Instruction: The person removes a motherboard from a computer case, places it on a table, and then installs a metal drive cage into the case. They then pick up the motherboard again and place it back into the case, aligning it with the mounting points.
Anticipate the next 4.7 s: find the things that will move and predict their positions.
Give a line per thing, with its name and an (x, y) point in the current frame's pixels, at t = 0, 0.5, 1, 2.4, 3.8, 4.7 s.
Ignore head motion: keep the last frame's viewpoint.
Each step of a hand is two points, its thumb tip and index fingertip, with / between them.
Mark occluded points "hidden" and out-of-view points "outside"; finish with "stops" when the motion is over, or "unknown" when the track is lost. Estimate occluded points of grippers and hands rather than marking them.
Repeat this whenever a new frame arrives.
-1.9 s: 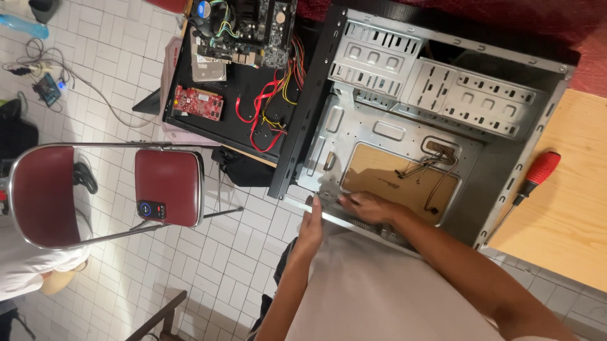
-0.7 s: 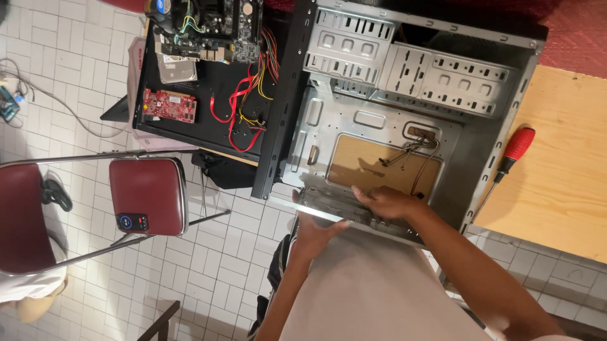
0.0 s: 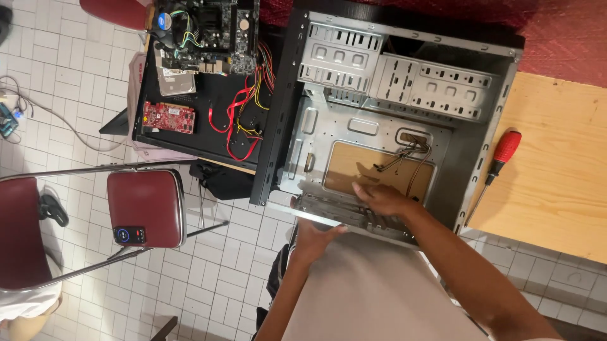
left hand: (348, 233)/(319, 201) (350, 228)/(320, 204) (334, 224)/(304, 193) (338, 221)/(303, 202) (329, 231)/(306, 207) (327, 219)/(329, 203)
right hand: (352, 179)/(354, 190) (353, 186)/(357, 197) (347, 185)/(347, 208) (352, 194)/(350, 197) (300, 176)/(313, 206) (357, 175)/(357, 158)

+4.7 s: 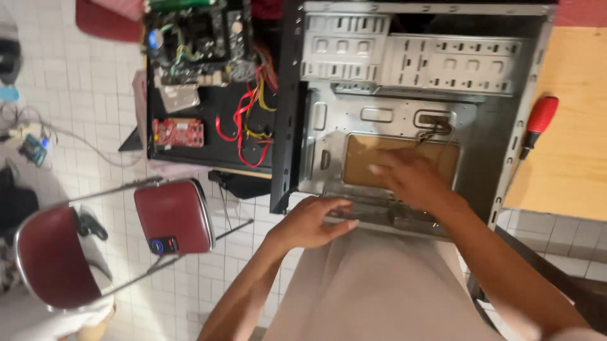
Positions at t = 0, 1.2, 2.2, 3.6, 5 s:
left hand: (352, 226)/(352, 207) (423, 197)/(395, 201) (409, 194)/(371, 198) (384, 174)/(354, 183) (367, 233)/(360, 193)
right hand: (378, 173)/(376, 154) (447, 205)/(457, 189) (447, 204)/(454, 189) (394, 234)/(408, 197) (379, 203)/(383, 195)

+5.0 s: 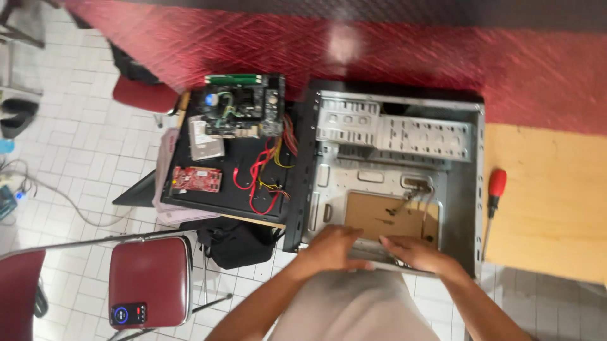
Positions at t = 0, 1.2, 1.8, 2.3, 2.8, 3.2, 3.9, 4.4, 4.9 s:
left hand: (374, 263)/(364, 231) (353, 243)/(348, 237) (347, 257)/(351, 233) (354, 260)/(350, 235) (359, 255)/(349, 227) (313, 227)/(303, 219) (283, 217)/(268, 212) (293, 205)/(281, 193) (297, 213)/(275, 190)
right hand: (381, 241)/(381, 240) (369, 238)/(365, 228) (370, 234)/(376, 240) (364, 231)/(382, 249) (439, 207)/(441, 200) (479, 204)/(483, 201) (476, 200)/(483, 189) (479, 197)/(491, 192) (478, 194)/(480, 204)

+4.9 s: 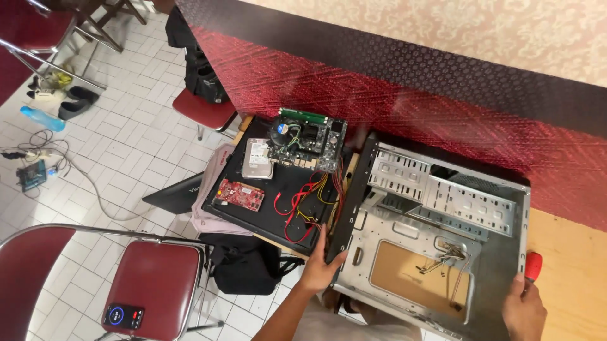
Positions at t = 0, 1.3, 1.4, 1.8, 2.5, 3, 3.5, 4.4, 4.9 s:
black motherboard with CPU fan: (308, 140) (308, 140) (308, 140) (308, 140) (308, 140) (307, 141) (298, 147) (392, 240) (431, 275)
left hand: (344, 251)/(322, 224) (346, 252)/(324, 226) (346, 252)/(327, 224) (348, 253)/(319, 220) (274, 157)/(279, 159) (287, 140)/(274, 161) (277, 141)/(263, 162) (376, 221)/(363, 200) (421, 273)/(392, 224)
right hand: (522, 274)/(519, 284) (523, 274)/(532, 277) (523, 274)/(526, 274) (523, 274)/(528, 276) (522, 272)/(516, 279) (522, 272)/(516, 281) (521, 270)/(519, 275) (436, 252)/(435, 234) (463, 297)/(479, 274)

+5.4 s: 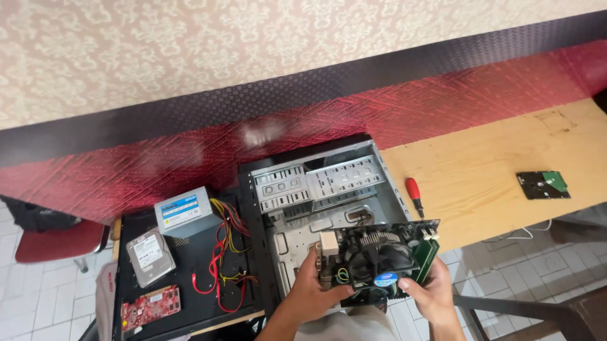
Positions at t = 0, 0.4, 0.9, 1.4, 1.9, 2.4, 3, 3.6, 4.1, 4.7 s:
black motherboard with CPU fan: (377, 262) (372, 256) (342, 229) (368, 226) (352, 238) (329, 253) (269, 262) (277, 255) (282, 257) (289, 256)
bundle of thin front-panel wires: (360, 217) hidden hidden hidden hidden hidden (365, 229) (358, 217) (354, 218) (342, 218)
left hand: (348, 283)/(315, 245) (356, 269)/(342, 238) (328, 235)/(300, 231) (327, 246)/(327, 227) (319, 226)/(310, 223) (280, 259)/(278, 260) (228, 286)/(242, 268) (239, 282)/(252, 264) (240, 281)/(255, 269) (244, 280)/(258, 271)
right hand: (402, 279)/(403, 255) (393, 268)/(398, 247) (428, 256)/(393, 249) (403, 231)/(382, 229) (385, 226)/(379, 226) (375, 226)/(359, 229) (358, 221)/(375, 228) (364, 200)/(352, 209) (359, 204)/(360, 202) (352, 216)/(347, 210)

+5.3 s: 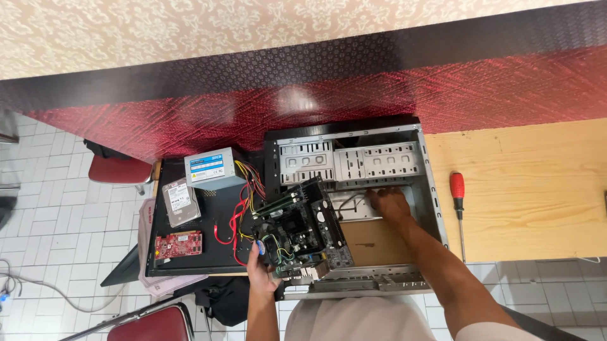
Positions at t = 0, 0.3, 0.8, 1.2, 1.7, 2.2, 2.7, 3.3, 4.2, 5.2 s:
black motherboard with CPU fan: (301, 232) (301, 230) (304, 232) (304, 231) (304, 232) (289, 228) (321, 224) (355, 224) (349, 240) (352, 244)
bundle of thin front-panel wires: (360, 201) (361, 208) (373, 202) (374, 200) (376, 196) (373, 196) hidden hidden (383, 200) (383, 200)
left hand: (256, 242)/(269, 238) (255, 243)/(272, 238) (259, 243)/(269, 239) (259, 243)/(267, 238) (260, 242)/(269, 237) (250, 242)/(264, 232) (276, 230)/(270, 222) (333, 221)/(318, 208) (345, 231)/(313, 226) (342, 237)/(313, 233)
right hand: (380, 202)/(367, 190) (377, 210)/(366, 194) (380, 202)/(379, 202) (380, 191)/(382, 193) (375, 193)/(377, 196) (368, 196)/(369, 196) (389, 189)/(374, 195) (387, 206)/(389, 216) (365, 228)/(385, 228) (367, 229)/(389, 227)

